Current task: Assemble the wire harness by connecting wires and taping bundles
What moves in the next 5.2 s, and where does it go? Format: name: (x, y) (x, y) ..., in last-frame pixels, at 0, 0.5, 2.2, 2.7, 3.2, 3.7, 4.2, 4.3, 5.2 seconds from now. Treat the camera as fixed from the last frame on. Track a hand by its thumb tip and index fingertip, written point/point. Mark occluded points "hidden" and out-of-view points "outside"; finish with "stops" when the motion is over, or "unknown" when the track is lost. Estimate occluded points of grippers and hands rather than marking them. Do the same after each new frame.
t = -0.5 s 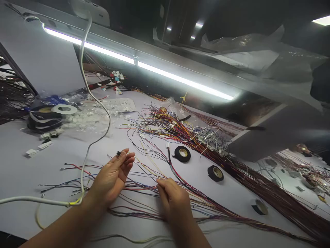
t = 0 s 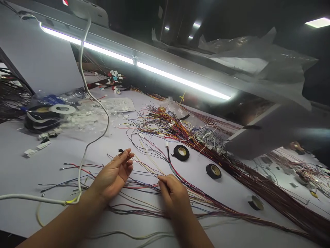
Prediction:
multicolored wire harness: (188, 196) (172, 192) (154, 194) (158, 192) (158, 194) (159, 193) (158, 194) (159, 193) (163, 193)
left hand: (128, 153)/(130, 149) (118, 145)/(121, 140) (61, 199)/(64, 191) (67, 185)/(70, 187) (67, 187)/(71, 187) (68, 188)/(71, 188) (94, 186)/(97, 183) (101, 183)/(103, 183) (106, 178)/(104, 181)
right hand: (163, 181)/(158, 178) (164, 149)/(161, 149) unknown

